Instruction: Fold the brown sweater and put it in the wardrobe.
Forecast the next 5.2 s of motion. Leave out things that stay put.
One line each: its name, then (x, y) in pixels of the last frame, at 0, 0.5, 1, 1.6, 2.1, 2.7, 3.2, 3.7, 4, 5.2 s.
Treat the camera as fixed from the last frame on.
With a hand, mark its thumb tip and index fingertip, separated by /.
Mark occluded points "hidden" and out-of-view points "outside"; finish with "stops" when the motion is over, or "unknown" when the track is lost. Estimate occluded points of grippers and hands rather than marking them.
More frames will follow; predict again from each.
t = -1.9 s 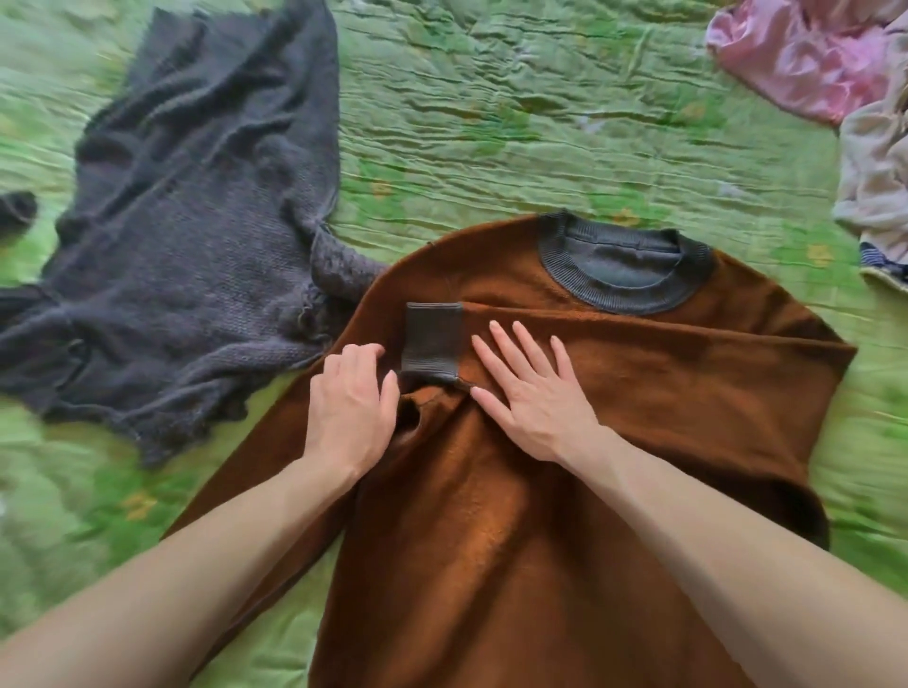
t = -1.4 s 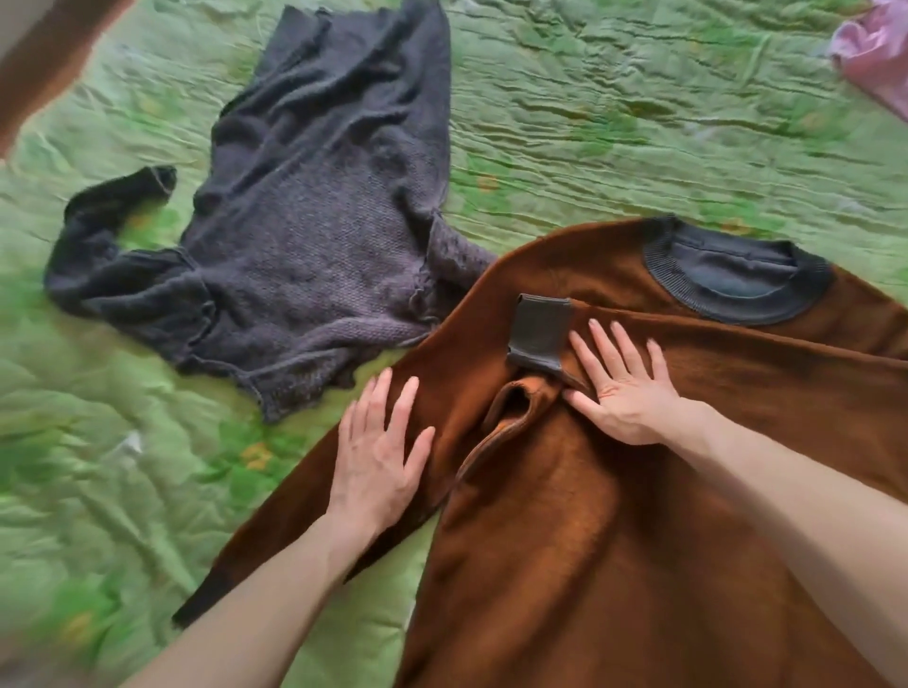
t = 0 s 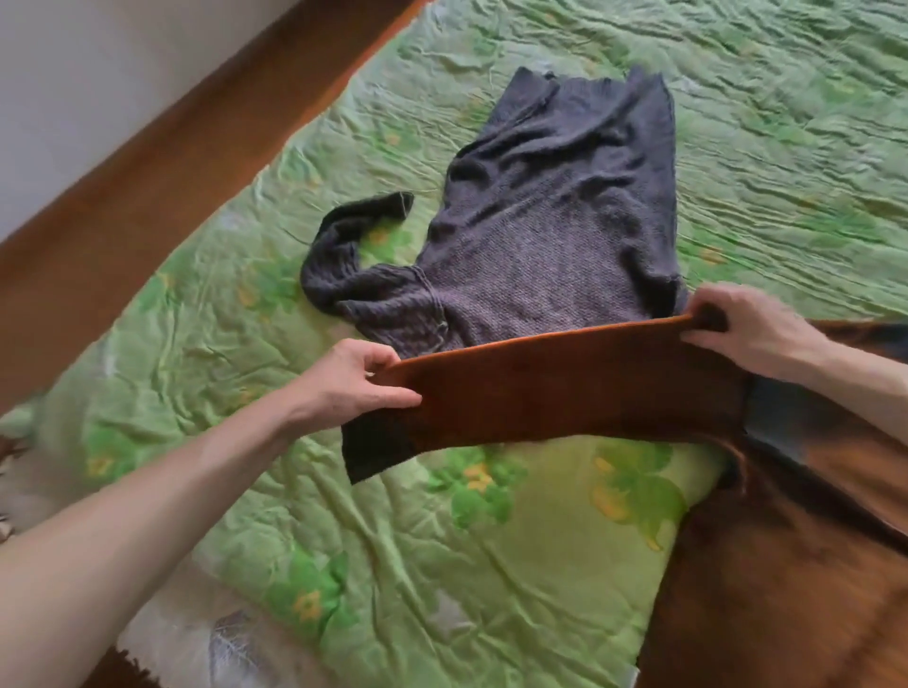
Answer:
brown sweater with gray trim: (802, 518) (834, 514) outside outside outside outside outside outside outside outside
left hand: (419, 399)/(400, 395) (380, 360)/(377, 364) (556, 358)/(549, 358) (826, 340)/(829, 370) (732, 366)/(733, 341) (792, 352)/(769, 348) (801, 343)/(773, 343) (848, 425)/(834, 366) (823, 416)/(791, 342) (770, 532)/(752, 466)
right hand: (688, 342)/(692, 322) (601, 360)/(638, 321) (549, 355)/(527, 334) outside outside outside outside outside outside outside

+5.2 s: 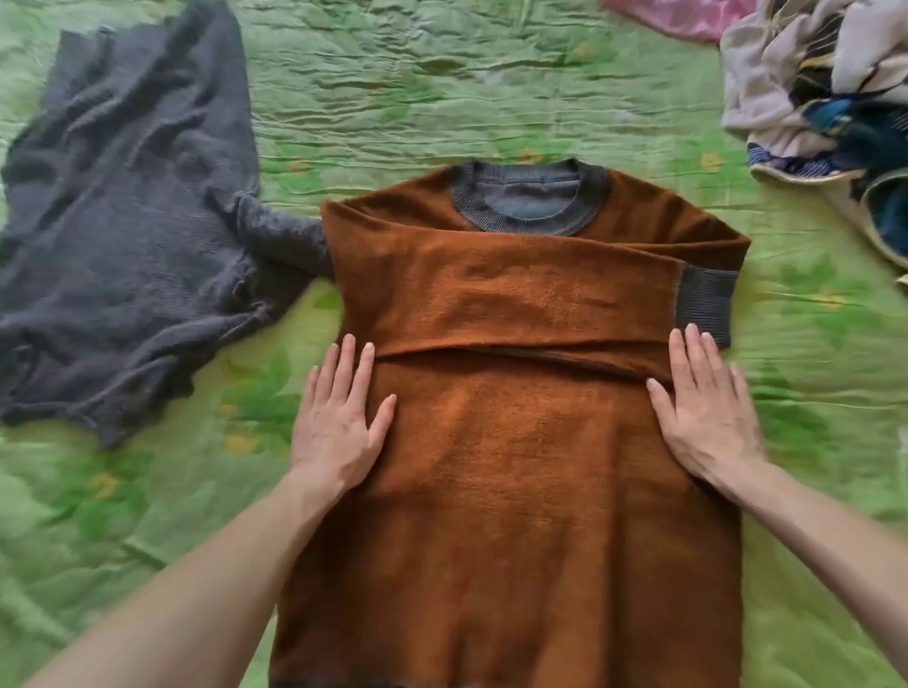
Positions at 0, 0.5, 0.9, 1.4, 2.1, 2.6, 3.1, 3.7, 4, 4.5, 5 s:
brown sweater with gray trim: (525, 418) (514, 443) (511, 443) (510, 453) (512, 456) (514, 418) (520, 365) (532, 356) (522, 351) (519, 351) (513, 348)
left hand: (387, 395)/(362, 345) (403, 576)/(402, 507) outside/(379, 611) outside outside/(260, 683) (250, 570)/(260, 564) (277, 379)/(290, 393) (348, 394)/(339, 416) (311, 429)/(303, 446) (328, 388)/(310, 381) (396, 433)/(402, 376)
right hand: (658, 385)/(682, 338) (578, 609)/(594, 538) outside/(627, 637) outside outside (795, 647)/(790, 632) (776, 415)/(776, 428) (735, 400)/(738, 419) (721, 378)/(733, 402) (720, 386)/(732, 409) (639, 452)/(659, 404)

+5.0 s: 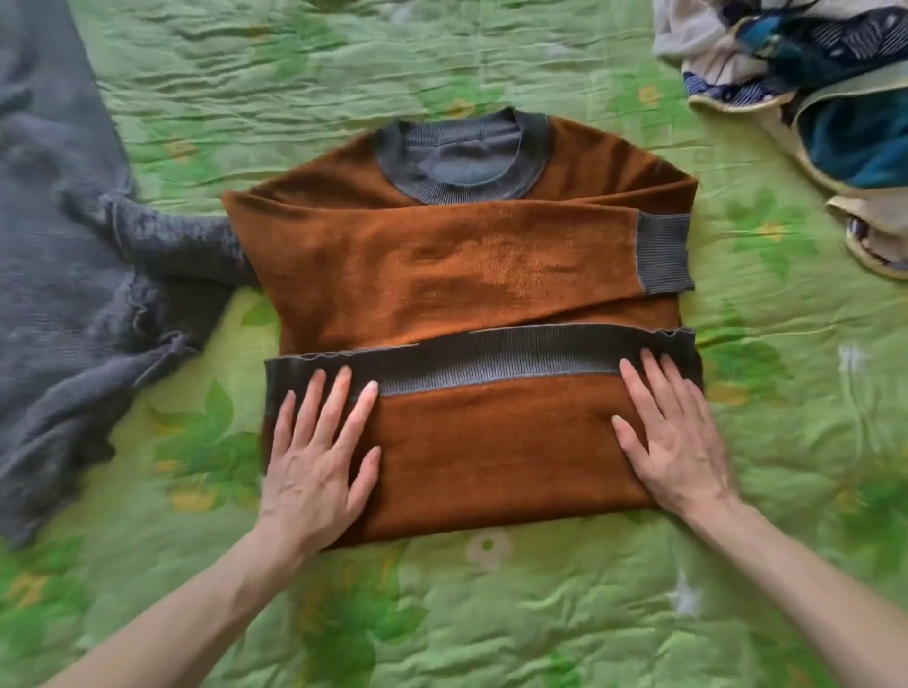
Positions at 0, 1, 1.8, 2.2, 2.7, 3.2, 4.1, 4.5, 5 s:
brown sweater with gray trim: (480, 333) (490, 332) (494, 358) (495, 365) (489, 362) (492, 366) (509, 303) (506, 253) (492, 248)
left hand: (371, 449)/(365, 386) (329, 194)/(324, 150) (315, 227)/(307, 199) (333, 244)/(301, 194) (371, 486)/(398, 428) (313, 563)/(351, 456) (211, 327)/(205, 341) (218, 190)/(213, 208) (257, 172)/(243, 198)
right hand: (621, 418)/(632, 365) (579, 167)/(578, 135) (635, 211)/(637, 200) (617, 209)/(646, 170) (619, 432)/(596, 389) (635, 426)/(638, 366) (755, 277)/(751, 283) (726, 146)/(726, 173) (654, 154)/(666, 178)

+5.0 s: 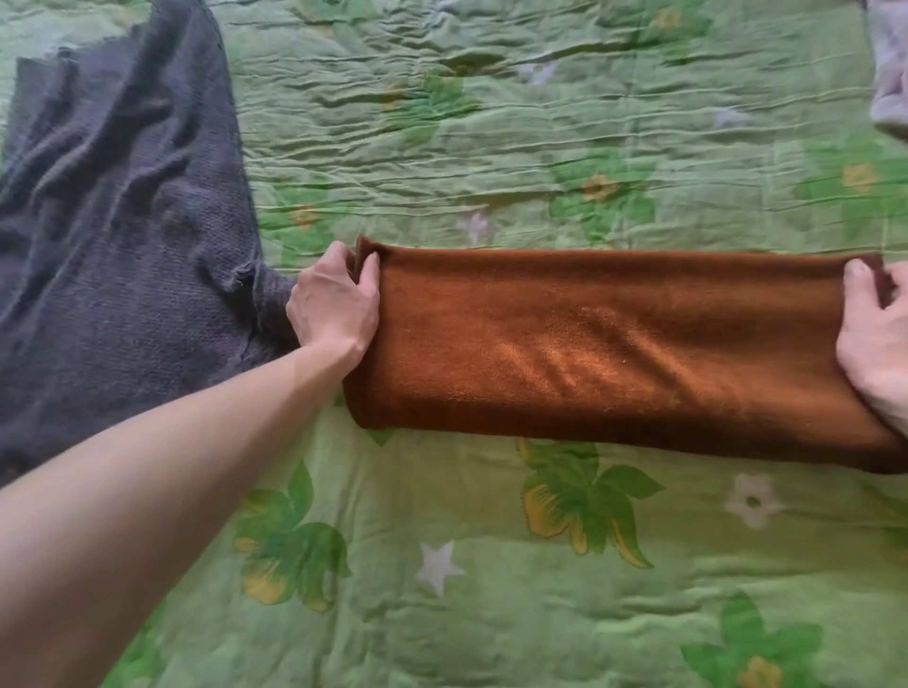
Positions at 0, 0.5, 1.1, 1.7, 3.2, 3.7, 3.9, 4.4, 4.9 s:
brown sweater with gray trim: (617, 352) (610, 360) (606, 359) (744, 421) (788, 443) (641, 420) (602, 406) (583, 401) (584, 400)
left hand: (371, 249)/(353, 272) (470, 379)/(444, 317) (434, 436)/(474, 343) (614, 506)/(622, 407) (868, 462)/(793, 427) (608, 394)/(605, 362) (545, 390)/(536, 356) (575, 389)/(547, 313) (569, 383)/(527, 312)
right hand: (861, 256)/(871, 282) (777, 336)/(813, 287) (805, 337)/(903, 347) outside outside (712, 428)/(682, 362) (665, 422)/(687, 338) (595, 397)/(620, 322) (615, 343)/(640, 300)

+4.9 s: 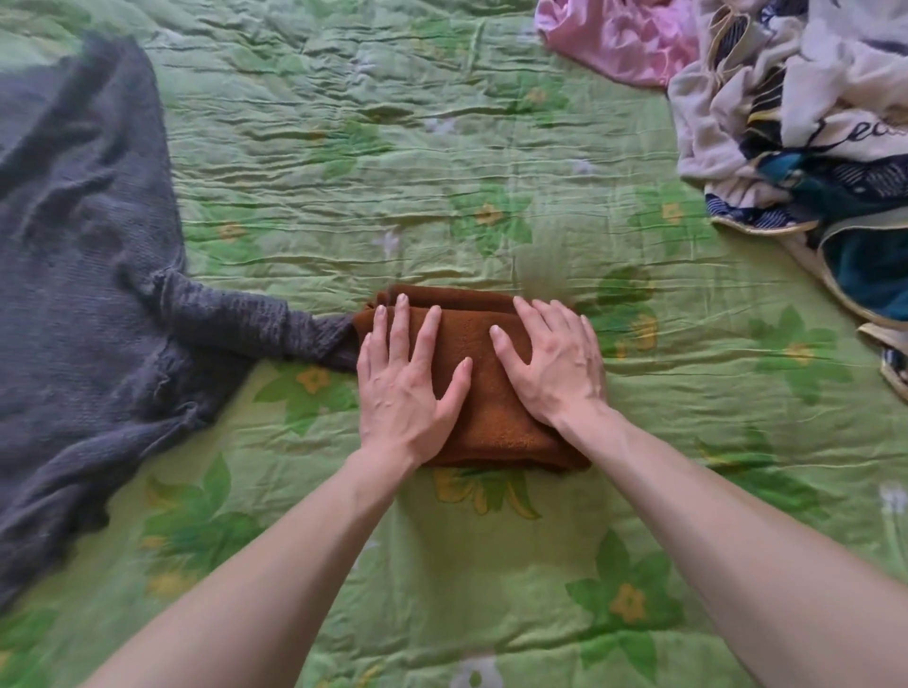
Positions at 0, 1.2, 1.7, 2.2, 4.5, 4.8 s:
brown sweater with gray trim: (480, 379) (485, 440) hidden hidden hidden hidden
left hand: (464, 361)/(430, 306) (420, 407)/(412, 411) unknown
right hand: (501, 329)/(522, 299) (559, 439)/(558, 406) unknown

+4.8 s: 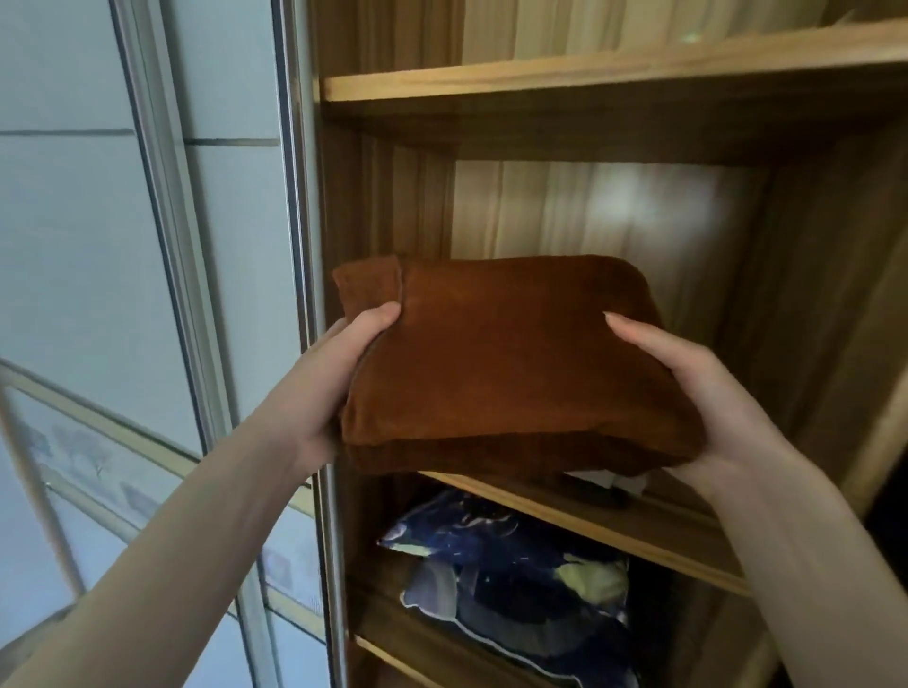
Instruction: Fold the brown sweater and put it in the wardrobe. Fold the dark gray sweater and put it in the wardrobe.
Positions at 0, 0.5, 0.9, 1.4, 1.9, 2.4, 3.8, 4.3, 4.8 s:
brown sweater with gray trim: (514, 362) (544, 329) (539, 358) (545, 369) (543, 377) (591, 363) hidden hidden hidden
left hand: (401, 306)/(407, 317) (481, 291)/(491, 299) (489, 320)/(478, 329) (540, 312)/(524, 302) (528, 333)/(523, 313) (405, 382)/(378, 346) unknown
right hand: (604, 315)/(580, 326) (622, 307)/(606, 320) (612, 330)/(606, 344) (559, 304)/(584, 290) (565, 341)/(606, 318) (472, 373)/(479, 315) unknown

